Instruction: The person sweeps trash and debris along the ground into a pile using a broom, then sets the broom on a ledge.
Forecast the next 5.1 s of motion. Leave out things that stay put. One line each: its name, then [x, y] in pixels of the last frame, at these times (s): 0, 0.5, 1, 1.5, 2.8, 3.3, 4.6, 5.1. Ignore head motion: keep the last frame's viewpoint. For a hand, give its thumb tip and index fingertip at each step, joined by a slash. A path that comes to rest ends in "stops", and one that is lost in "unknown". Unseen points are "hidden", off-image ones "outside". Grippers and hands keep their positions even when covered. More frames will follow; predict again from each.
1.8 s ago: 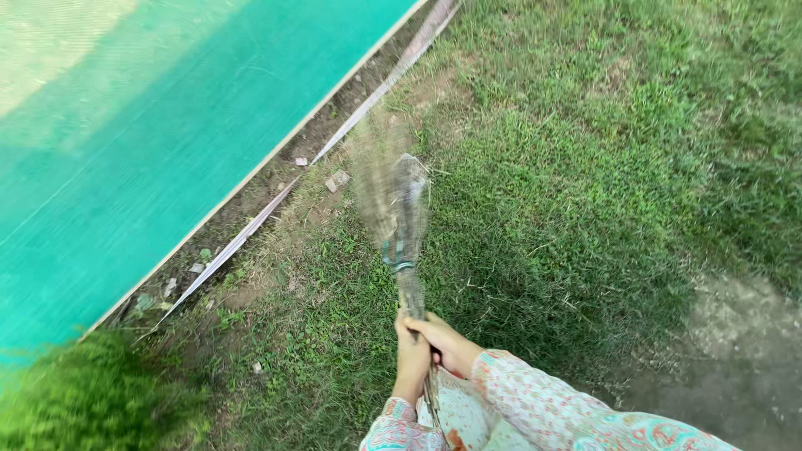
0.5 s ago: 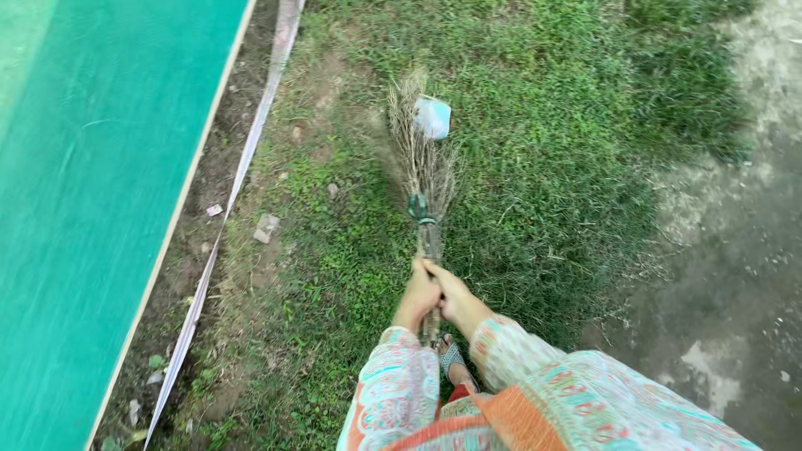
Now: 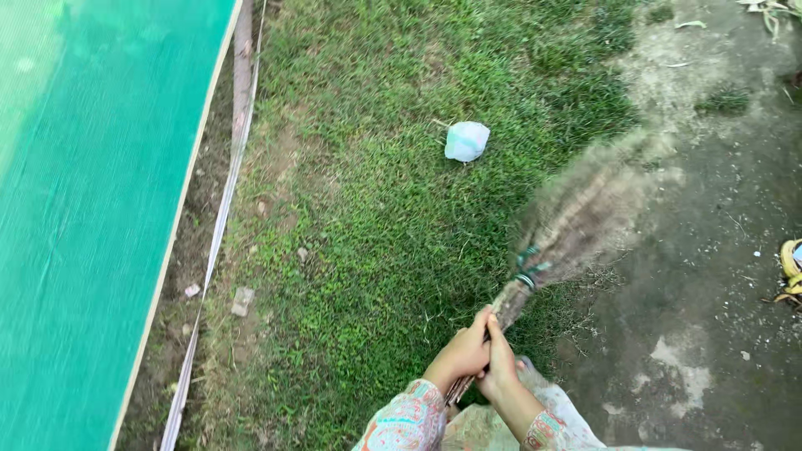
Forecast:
twig broom: [551, 251] [431, 184] [671, 207] [558, 148] [446, 131] [612, 153] [636, 123] [763, 124]
pale blue-white plastic bag: [466, 140] [466, 140] [582, 119] [648, 51] [648, 51] [648, 51] [648, 51] [700, 75]
left hand: [495, 337]/[488, 300] [460, 258]/[440, 245] [585, 288]/[573, 255] [493, 243]/[473, 222] [436, 177]/[432, 169] [418, 170]/[412, 163] [465, 144]/[458, 138] [507, 112]/[500, 105]
right hand: [495, 315]/[478, 322] [445, 253]/[444, 265] [577, 275]/[560, 276] [533, 221]/[535, 221] [482, 203]/[489, 191] [620, 210]/[625, 205] [654, 189]/[664, 180] [725, 176]/[746, 175]

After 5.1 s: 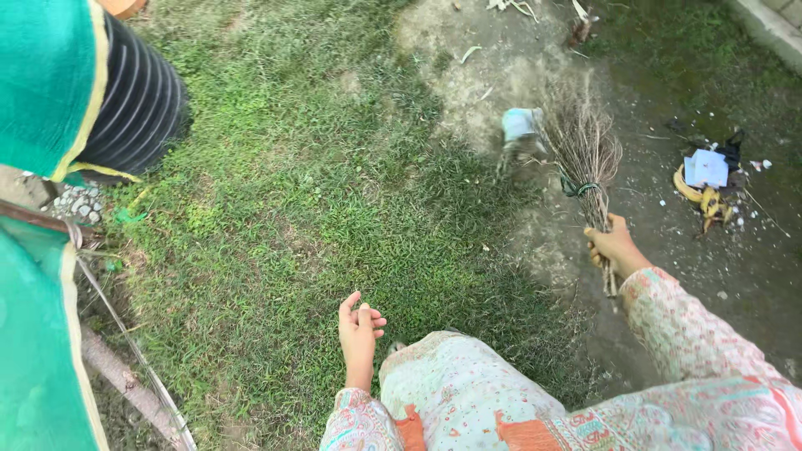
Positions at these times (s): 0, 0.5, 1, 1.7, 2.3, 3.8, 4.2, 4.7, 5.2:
twig broom: [586, 173] [349, 263] [459, 178] [326, 188] [548, 118] [576, 229] [633, 170] [638, 170] [630, 163]
pale blue-white plastic bag: [523, 125] [542, 123] [542, 123] [542, 123] [516, 104] [593, 76] [593, 76] [627, 77] [635, 64]
left hand: [365, 306]/[358, 294] [343, 296]/[339, 285] [294, 273]/[289, 267] [294, 258]/[292, 251] [292, 252]/[289, 245] [451, 208]/[445, 200] [440, 204]/[434, 196] [447, 209]/[441, 200] [446, 226]/[440, 216]
right hand: [584, 232]/[601, 217] [411, 307]/[413, 286] [497, 227]/[505, 207] [369, 238]/[373, 220] [530, 172]/[538, 172] [640, 285]/[645, 262] [698, 222]/[706, 200] [679, 240]/[687, 217] [653, 213]/[657, 206]

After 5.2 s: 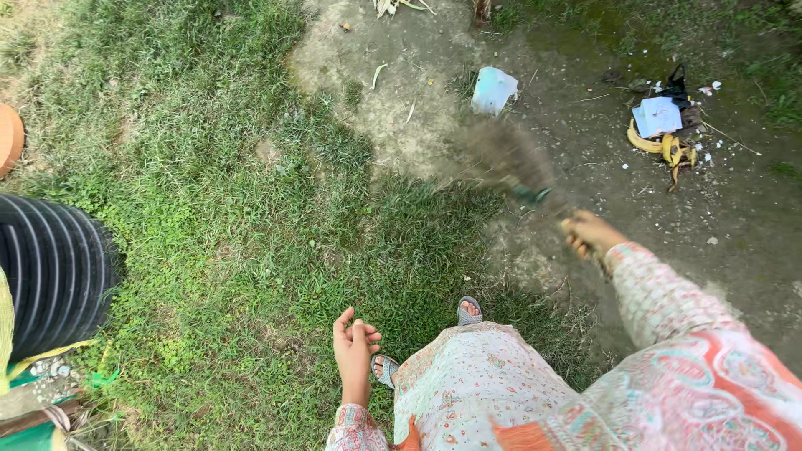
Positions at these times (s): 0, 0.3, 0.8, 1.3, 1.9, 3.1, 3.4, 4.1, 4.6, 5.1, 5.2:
twig broom: [526, 182] [567, 140] [396, 196] [386, 155] [457, 69] outside outside outside outside outside outside
pale blue-white plastic bag: [494, 90] [506, 93] [542, 100] stops
large bunch of corn husks: [395, 6] [395, 6] [395, 6] [395, 6] [395, 6] [395, 6] [395, 6] outside outside stops
left hand: [359, 321]/[353, 310] [360, 315]/[353, 304] [342, 284]/[339, 274] [275, 256]/[274, 249] [297, 175]/[300, 171] [297, 27]/[300, 27] outside outside outside outside outside
right hand: [562, 228]/[566, 215] [593, 200]/[596, 195] [430, 251]/[436, 241] [429, 199]/[440, 187] [461, 124]/[464, 124] [446, 20]/[446, 30] outside outside outside outside outside

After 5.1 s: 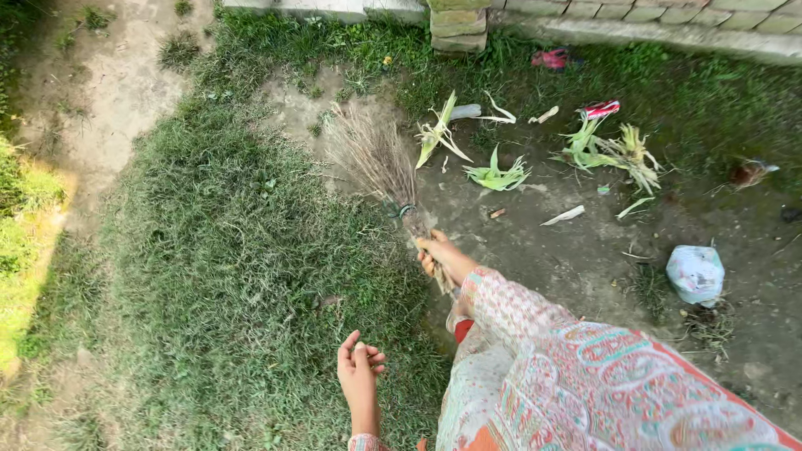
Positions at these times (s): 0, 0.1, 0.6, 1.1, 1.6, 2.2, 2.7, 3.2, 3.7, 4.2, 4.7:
twig broom: [392, 188] [407, 178] [598, 199] [452, 183] [520, 226] [516, 248] [620, 332] [679, 282] [518, 183] [703, 222] [591, 182]
large bunch of corn husks: [612, 152] [612, 152] [569, 149] [608, 158] [608, 158] [608, 158] [608, 158] [738, 184] [710, 176] [685, 138] [664, 192]
long pale corn husk: [439, 132] [439, 132] [439, 132] [469, 138] [500, 144] [607, 153] [607, 153] [607, 153] [607, 153] [639, 157] [645, 157]
small green corn husk: [497, 174] [497, 174] [497, 174] [497, 174] [497, 174] [497, 174] [590, 192] [614, 186] [614, 186] [622, 163] [708, 147]
crushed red can: [600, 110] [600, 110] [602, 107] [736, 130] stops
small grey plastic bottle: [465, 111] [465, 111] [589, 117] [671, 151] stops
left hand: [360, 344]/[359, 332] [360, 330]/[359, 319] [360, 239]/[361, 230] [372, 216]/[377, 209] [370, 213]/[376, 206] [397, 220]/[405, 216] [421, 233]/[429, 230] [481, 228]/[488, 223] [475, 196]/[481, 191] [464, 132]/[471, 131] [499, 119]/[507, 119]
right hand: [420, 240]/[424, 237] [439, 225]/[441, 226] [565, 230]/[564, 239] [443, 254]/[458, 247] [507, 302]/[523, 298] [503, 334]/[525, 326] [605, 418]/[630, 407] [660, 371]/[677, 364] [526, 249]/[540, 232] [649, 288]/[674, 286] [569, 261]/[595, 257]

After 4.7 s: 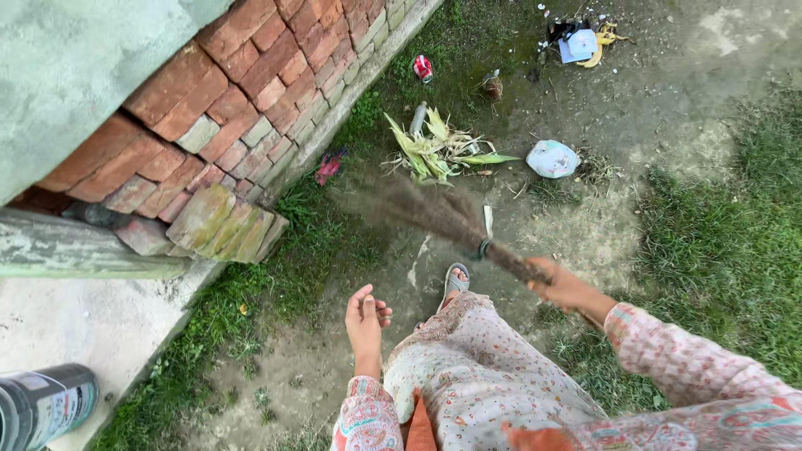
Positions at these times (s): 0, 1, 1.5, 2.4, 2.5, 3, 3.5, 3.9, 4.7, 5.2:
twig broom: [457, 232] [565, 57] [599, 139] [489, 137] [480, 118] [535, 124] [705, 193] [627, 82] outside [750, 141]
pale blue-white plastic bag: [553, 159] [553, 159] [553, 159] [534, 66] [530, 51] [500, 69] stops
small green corn husk: [456, 129] outside [451, 55] stops
left hand: [369, 297]/[371, 287] [420, 131]/[424, 127] [406, 90]/[413, 90] [347, 109]/[355, 111] [354, 107]/[361, 110] [439, 95]/[445, 97] [499, 75]/[502, 78] [513, 59]/[514, 62] [579, 60]/[579, 64] [602, 55]/[601, 58]
right hand: [529, 285]/[528, 257] [608, 143]/[624, 128] [579, 217]/[588, 216] [451, 177]/[468, 179] [442, 165]/[458, 166] [525, 201]/[542, 201] [643, 226]/[657, 229] [587, 130]/[600, 129] [734, 209]/[761, 213] [742, 220]/[757, 218]

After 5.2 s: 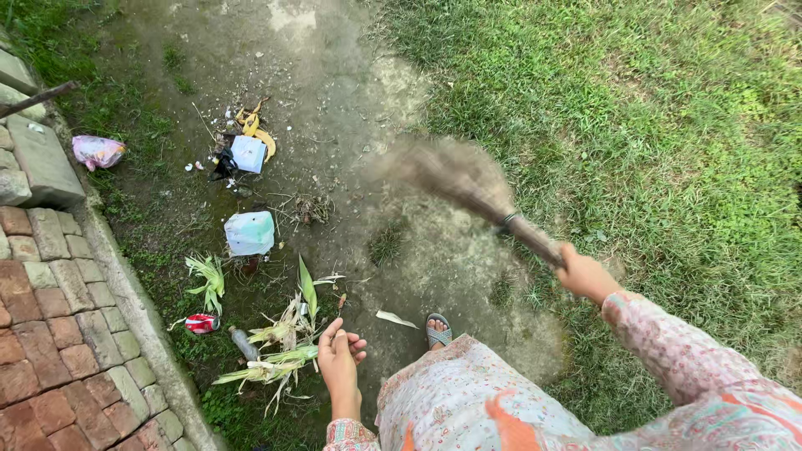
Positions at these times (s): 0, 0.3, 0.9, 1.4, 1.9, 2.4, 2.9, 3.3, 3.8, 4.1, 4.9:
twig broom: [482, 200] [523, 183] [384, 220] [528, 79] [345, 117] [434, 21] [464, 25] [419, 6] outside [334, 76] outside
left hand: [341, 332]/[342, 321] [335, 342]/[335, 330] [341, 296]/[340, 285] [326, 195]/[326, 189] [299, 129]/[302, 126] [325, 77]/[326, 75] [336, 66]/[335, 65] [359, 32]/[358, 31] [333, 89]/[331, 91] [326, 87]/[321, 90] [273, 78]/[273, 79]
right hand: [561, 269]/[560, 246] [517, 244]/[524, 233] [464, 271]/[464, 241] [545, 145]/[550, 131] [410, 154]/[407, 143] [495, 64]/[493, 50] [491, 71]/[494, 66] [494, 35]/[487, 21] [480, 29]/[479, 27] [405, 79]/[396, 77] outside

